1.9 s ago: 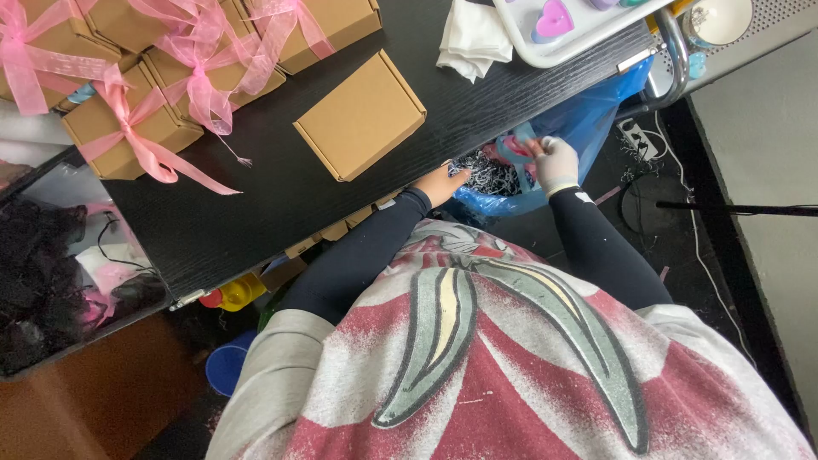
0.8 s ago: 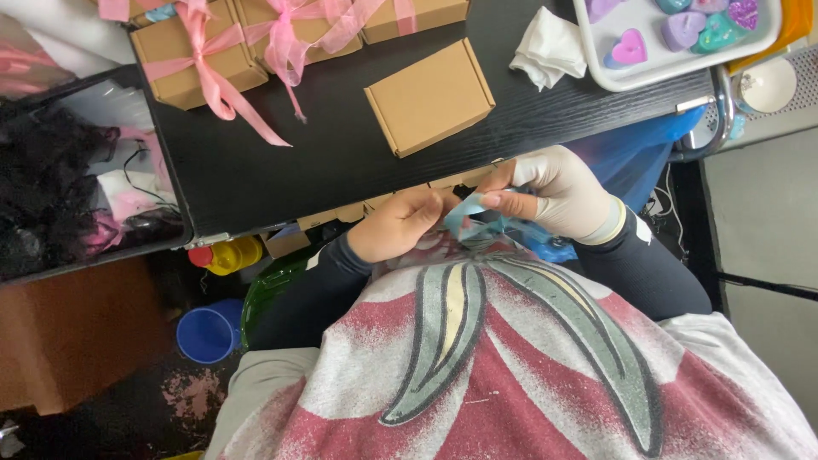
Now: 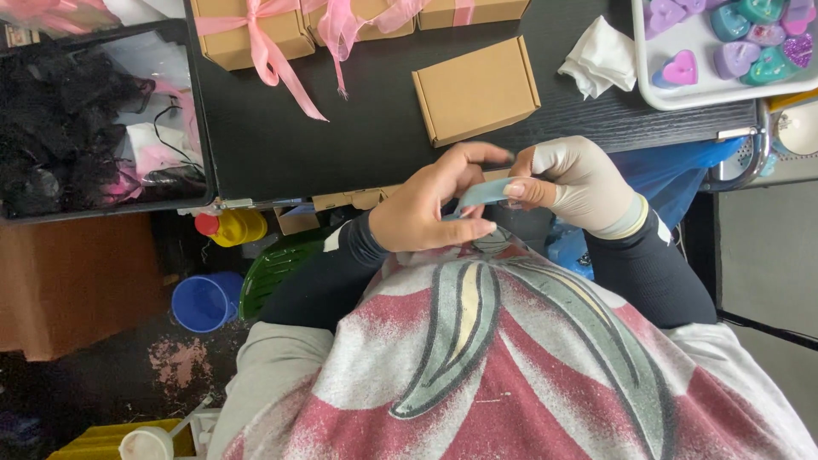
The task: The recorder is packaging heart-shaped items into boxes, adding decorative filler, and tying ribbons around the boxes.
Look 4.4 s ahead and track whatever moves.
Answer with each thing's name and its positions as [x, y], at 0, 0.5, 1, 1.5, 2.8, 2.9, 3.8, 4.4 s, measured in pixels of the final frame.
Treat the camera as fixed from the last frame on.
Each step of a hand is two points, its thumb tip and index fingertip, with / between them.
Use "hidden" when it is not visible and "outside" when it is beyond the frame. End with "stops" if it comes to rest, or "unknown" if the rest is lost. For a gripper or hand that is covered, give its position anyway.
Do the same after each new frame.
small brown cardboard box: [476, 91] [476, 91] [476, 91] [459, 92] [450, 126] [452, 126] [448, 91] [448, 91]
light blue satin ribbon: [483, 194] [483, 172] [414, 192] [435, 173] [520, 108] [532, 100] [540, 94] [530, 106]
left hand: [485, 228]/[505, 169] [388, 183]/[399, 128] [384, 224]/[405, 209] [434, 200]/[443, 150] [434, 145]/[426, 98] [435, 145]/[430, 112] [408, 127]/[381, 81] [559, 126]/[591, 49]
right hand: [509, 189]/[516, 196] [585, 172]/[580, 175] [505, 128]/[488, 49] [467, 163]/[498, 46] [537, 78]/[544, 32] [574, 57]/[581, 21] [614, 59]/[614, 36] [514, 94]/[515, 86]

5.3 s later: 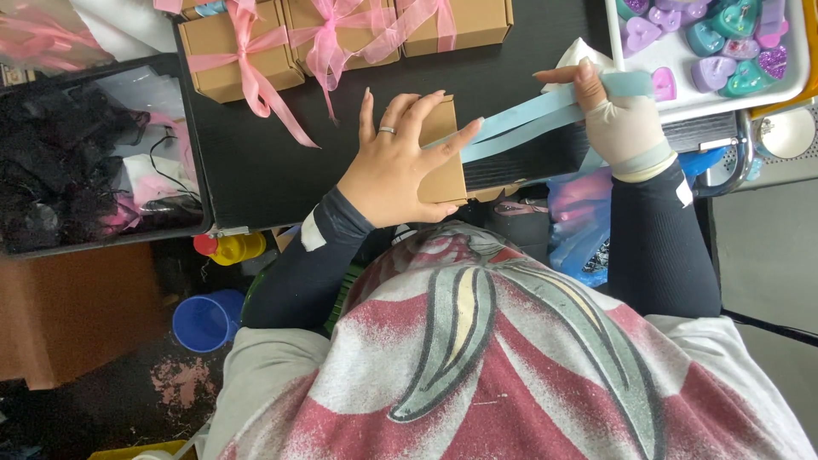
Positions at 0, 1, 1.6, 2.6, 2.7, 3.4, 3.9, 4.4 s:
small brown cardboard box: [432, 148] [458, 139] [441, 128] [490, 147] [490, 150] [499, 154] [500, 158] [536, 172]
light blue satin ribbon: [524, 121] [531, 126] [492, 125] [494, 143] [492, 149] [491, 157] [492, 164] [531, 176]
left hand: [453, 212]/[477, 122] [479, 198]/[491, 122] [470, 145]/[487, 116] [464, 147]/[467, 114] [460, 153]/[471, 115] [466, 146]/[471, 114] [458, 144]/[461, 113] [409, 184]/[418, 183]
right hand: [580, 73]/[546, 80] [575, 130]/[633, 12] [430, 228]/[399, 153] [504, 133]/[539, 126] [501, 150]/[538, 147] [539, 177]/[545, 196] [535, 184]/[550, 205] [602, 181]/[626, 198]

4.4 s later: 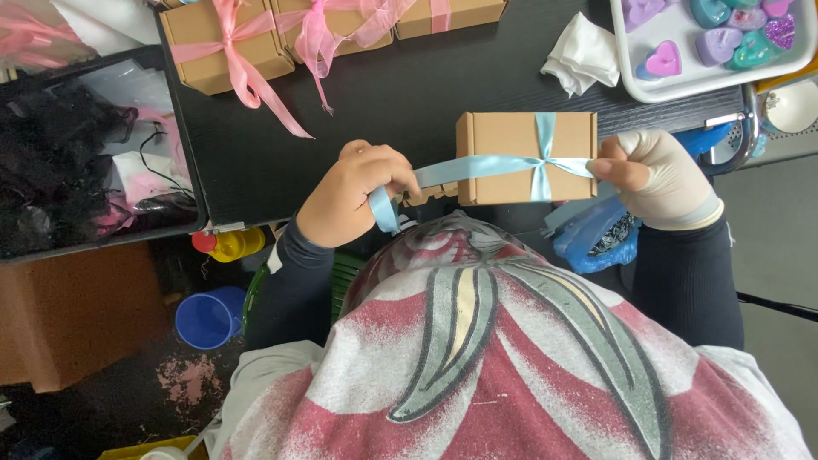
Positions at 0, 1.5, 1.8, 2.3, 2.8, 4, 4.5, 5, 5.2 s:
small brown cardboard box: [527, 158] [445, 176] [443, 175] [446, 154] [447, 152] [429, 127] [430, 132] [452, 139] [436, 130]
light blue satin ribbon: [524, 164] [445, 183] [445, 181] [449, 162] [445, 157] [434, 130] [435, 134] [447, 135] [436, 128]
left hand: [399, 176]/[409, 175] [376, 141]/[427, 141] [371, 140]/[425, 139] [396, 126]/[420, 122] [404, 126]/[426, 122] [394, 109]/[399, 98] [395, 108]/[405, 94] [411, 103]/[435, 101] [394, 100]/[413, 90]
right hand: [598, 166]/[623, 182] [518, 189]/[495, 187] [512, 183]/[506, 184] [514, 159]/[538, 174] [512, 171]/[518, 179] [515, 139]/[538, 150] [519, 163]/[532, 168] [516, 165]/[491, 161] [503, 152]/[519, 168]

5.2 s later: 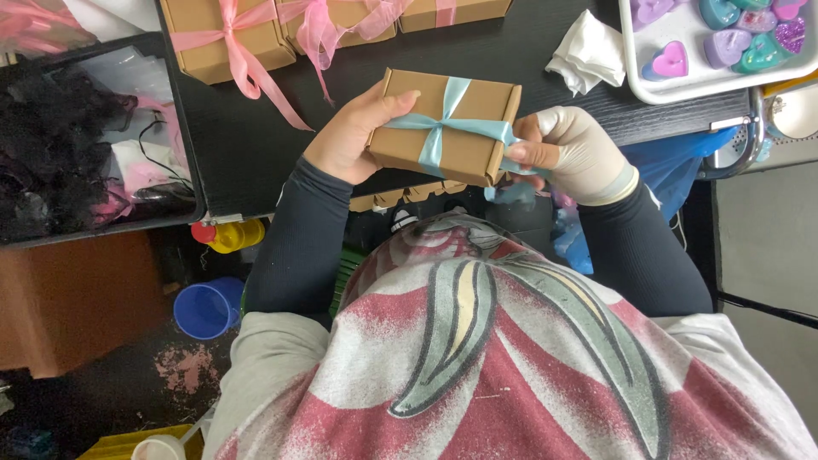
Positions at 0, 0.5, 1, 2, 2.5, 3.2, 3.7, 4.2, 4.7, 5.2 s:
small brown cardboard box: [445, 125] [458, 131] [457, 139] [450, 141] [455, 141] [468, 138] [472, 137] [479, 132] stops
light blue satin ribbon: [445, 124] [461, 124] [460, 133] [444, 132] [447, 133] [480, 135] [485, 124] stops
left hand: [404, 94]/[422, 84] [435, 116]/[418, 78] [442, 124]/[412, 58] [367, 41]/[371, 11] [447, 140]/[426, 115] [468, 143]/[466, 136] [480, 147]/[486, 99] [479, 135]/[485, 92] stops
right hand: [512, 149]/[527, 166] [500, 133]/[522, 150] [504, 132]/[518, 154] [507, 126]/[501, 149] [508, 130]/[515, 156] [555, 141]/[560, 171] [506, 158]/[521, 161] [473, 168]/[494, 135] [493, 154]/[488, 138] [477, 179]/[508, 153]

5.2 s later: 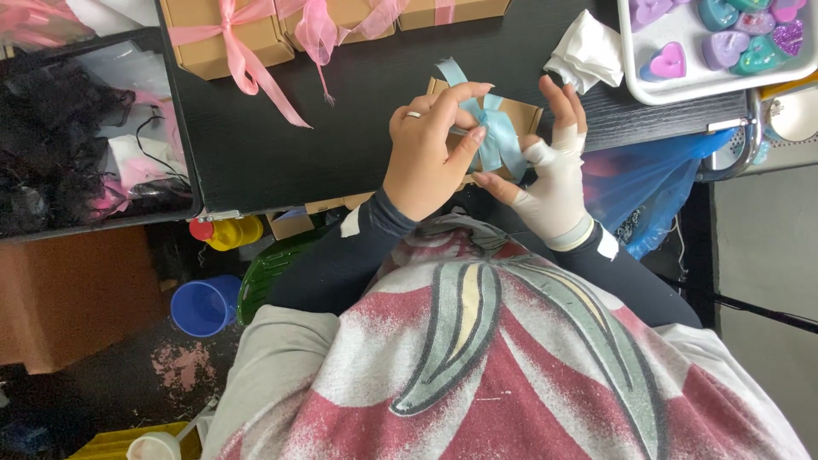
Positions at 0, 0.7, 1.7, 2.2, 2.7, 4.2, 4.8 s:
small brown cardboard box: [483, 133] [453, 147] [460, 147] [482, 148] [479, 137] stops
light blue satin ribbon: [492, 125] [463, 156] [456, 154] [471, 154] [466, 147] [470, 128] [471, 137]
left hand: [480, 131]/[485, 89] [450, 157]/[485, 146] [431, 179]/[411, 201] [410, 191]/[392, 202] [414, 177]/[400, 194] [465, 140]/[472, 118] [463, 151]/[472, 124]
right hand: [478, 181]/[510, 155] [536, 182]/[547, 166] [497, 154]/[499, 149] [510, 152]/[499, 144] [494, 159]/[474, 145] [495, 144]/[494, 146] [508, 125]/[509, 104]

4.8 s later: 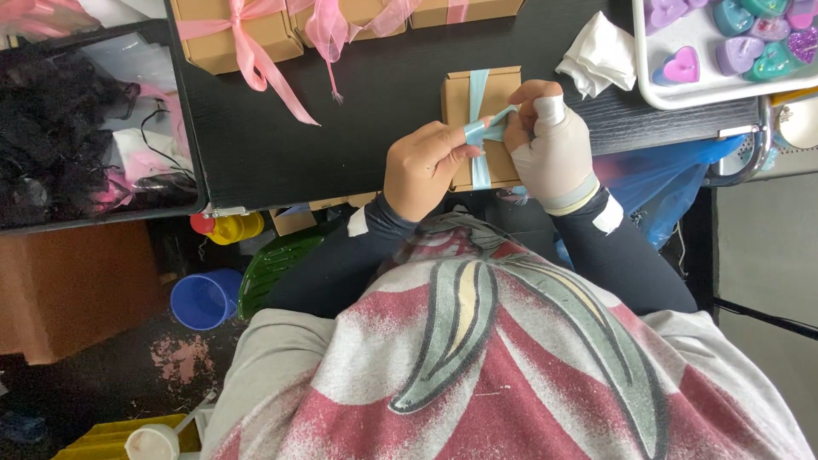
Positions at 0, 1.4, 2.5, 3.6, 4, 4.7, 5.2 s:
light blue satin ribbon: [481, 132] [490, 139] [490, 139] [481, 148] stops
left hand: [472, 146]/[482, 118] [484, 152]/[487, 103] [484, 152]/[503, 97] [469, 148]/[487, 140] [461, 151]/[484, 143] [474, 154]/[476, 108] [460, 147]/[455, 95]
right hand: [517, 120]/[520, 99] [533, 168]/[538, 119] [555, 96]/[544, 74] [519, 141]/[561, 122] [496, 138]/[539, 115] [479, 173]/[472, 143] [507, 147]/[523, 150]

